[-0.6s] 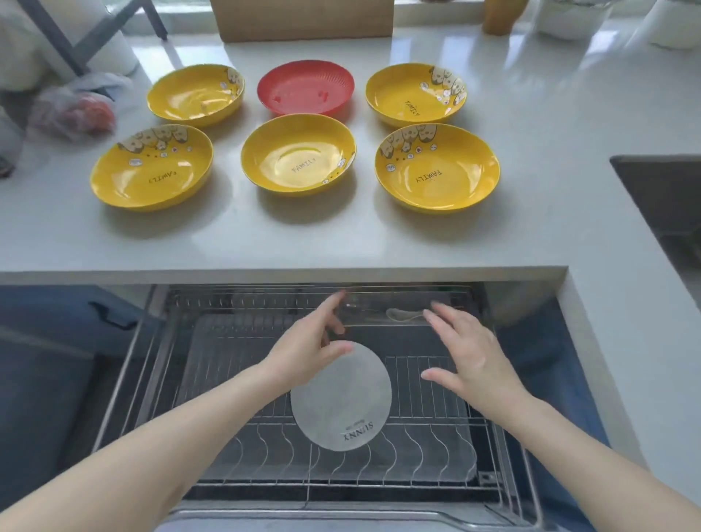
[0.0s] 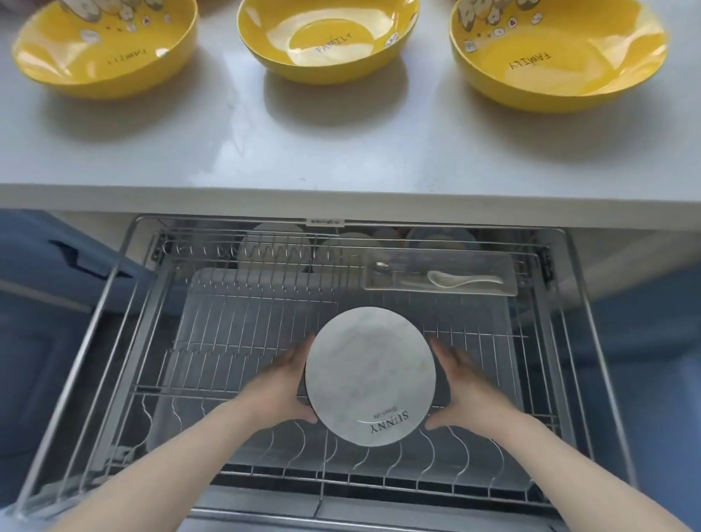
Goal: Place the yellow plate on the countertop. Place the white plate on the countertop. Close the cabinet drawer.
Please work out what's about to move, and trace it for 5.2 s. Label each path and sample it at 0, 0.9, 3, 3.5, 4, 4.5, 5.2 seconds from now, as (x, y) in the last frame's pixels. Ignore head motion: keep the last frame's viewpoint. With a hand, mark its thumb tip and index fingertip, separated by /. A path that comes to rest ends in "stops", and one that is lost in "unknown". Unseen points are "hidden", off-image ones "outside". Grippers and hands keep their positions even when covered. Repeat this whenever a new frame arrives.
white plate with dark rim: (370, 376) (404, 379) outside outside stops
blue cabinet drawer with wire rack: (312, 433) (312, 433) (312, 433) (312, 433) (312, 433) (312, 433) (304, 361)
left hand: (321, 420)/(325, 332) (322, 436)/(341, 298) (673, 87)/(651, 14) outside (239, 318)/(100, 221) outside (117, 431)/outside
right hand: (423, 427)/(424, 330) (471, 477)/(480, 313) outside outside (669, 426)/outside outside (423, 459)/(579, 478)

